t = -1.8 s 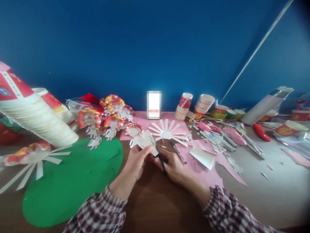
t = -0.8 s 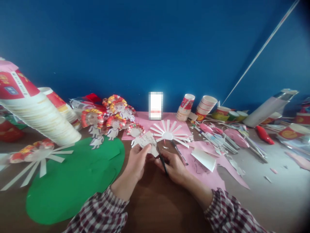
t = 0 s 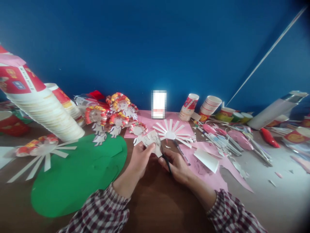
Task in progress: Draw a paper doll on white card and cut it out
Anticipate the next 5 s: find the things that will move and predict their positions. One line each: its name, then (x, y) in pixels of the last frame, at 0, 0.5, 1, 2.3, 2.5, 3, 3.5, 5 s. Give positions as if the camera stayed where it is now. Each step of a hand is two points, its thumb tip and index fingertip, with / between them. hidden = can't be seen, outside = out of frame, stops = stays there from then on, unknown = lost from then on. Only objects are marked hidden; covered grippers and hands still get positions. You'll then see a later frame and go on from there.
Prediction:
white card paper doll cutout: (152, 140) (152, 141) (151, 140) (151, 141) (151, 140) (152, 141) (152, 141) (163, 150)
black-handled scissors: (165, 157) (165, 157) (164, 157) (165, 157) (165, 157) (166, 157) (166, 158) (178, 144)
left hand: (156, 143)/(156, 143) (156, 143)/(156, 142) (156, 143)/(156, 143) (156, 144)/(157, 142) (156, 143)/(156, 143) (157, 144)/(157, 143) (157, 144)/(158, 144) (162, 155)/(164, 151)
right hand: (158, 161)/(160, 161) (158, 161)/(159, 161) (157, 161)/(161, 162) (158, 161)/(162, 163) (158, 161)/(161, 162) (162, 161)/(162, 163) (162, 161)/(163, 164) (170, 153)/(170, 143)

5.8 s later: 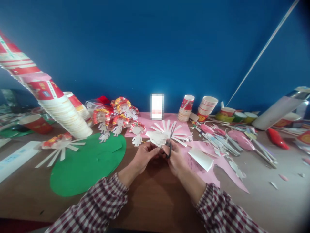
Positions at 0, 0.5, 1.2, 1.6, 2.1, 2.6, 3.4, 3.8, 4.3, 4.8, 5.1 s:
white card paper doll cutout: (156, 138) (155, 137) (156, 139) (155, 139) (155, 140) (155, 140) (152, 147) (153, 149) (150, 144) (144, 139) (142, 138)
black-handled scissors: (170, 140) (174, 139) (171, 140) (170, 140) (170, 140) (169, 140) (167, 141) (169, 140) (167, 141) (157, 151) (155, 152)
left hand: (162, 148)/(158, 149) (155, 145)/(152, 145) (159, 147)/(158, 146) (158, 146)/(157, 145) (158, 146)/(157, 146) (158, 146)/(158, 145) (155, 144)/(156, 143) (156, 146)/(156, 144) (152, 141)/(154, 140) (146, 137)/(146, 136) (143, 136)/(143, 135)
right hand: (161, 146)/(164, 143) (165, 141)/(168, 136) (162, 145)/(165, 138) (161, 147)/(164, 138) (160, 146)/(163, 138) (161, 145)/(163, 138) (159, 148)/(161, 139) (159, 147)/(163, 139) (160, 144)/(161, 141) (151, 156)/(150, 152) (149, 160)/(148, 154)

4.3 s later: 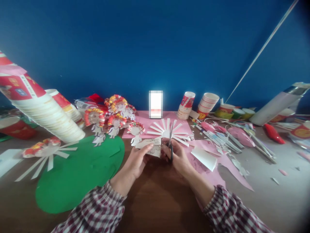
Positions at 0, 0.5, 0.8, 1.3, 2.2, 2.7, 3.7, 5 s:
white card paper doll cutout: (152, 146) (145, 141) (143, 140) (145, 140) (151, 146) stops
black-handled scissors: (170, 142) (159, 154) (157, 155) (157, 155) (160, 156) stops
left hand: (154, 144)/(155, 141) (147, 139)/(147, 138) (144, 138)/(143, 137) (147, 138)/(148, 138) (153, 143)/(153, 143) stops
right hand: (163, 146)/(163, 142) (154, 160)/(152, 155) (151, 165)/(150, 157) (151, 165)/(150, 156) (151, 159)/(151, 155) (151, 159)/(151, 154) (153, 157)/(152, 153) (154, 156)/(154, 155)

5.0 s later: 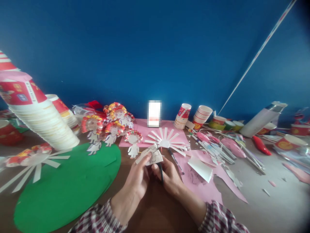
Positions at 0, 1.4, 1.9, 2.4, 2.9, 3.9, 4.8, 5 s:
white card paper doll cutout: (152, 155) (151, 156) (150, 156) (149, 156) (148, 156) (148, 156) (147, 156) (145, 156)
right hand: (152, 167)/(152, 165) (152, 168)/(151, 164) (152, 169)/(151, 167) (152, 169)/(156, 170) (151, 169)/(154, 170) (153, 169)/(150, 165) (153, 170)/(152, 169) (152, 171)/(154, 172)

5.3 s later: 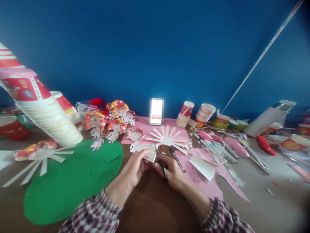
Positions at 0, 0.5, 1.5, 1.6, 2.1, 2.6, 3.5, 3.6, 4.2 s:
left hand: (151, 149)/(150, 151) (152, 151)/(148, 149) (152, 152)/(149, 149) (152, 152)/(148, 149) (153, 152)/(148, 150) (154, 153)/(152, 150) (152, 155)/(151, 152) stops
right hand: (153, 165)/(156, 168) (151, 169)/(153, 170) (152, 170)/(153, 169) (153, 170)/(153, 169) (152, 171)/(154, 170) (153, 170)/(155, 170) (154, 173)/(155, 173) stops

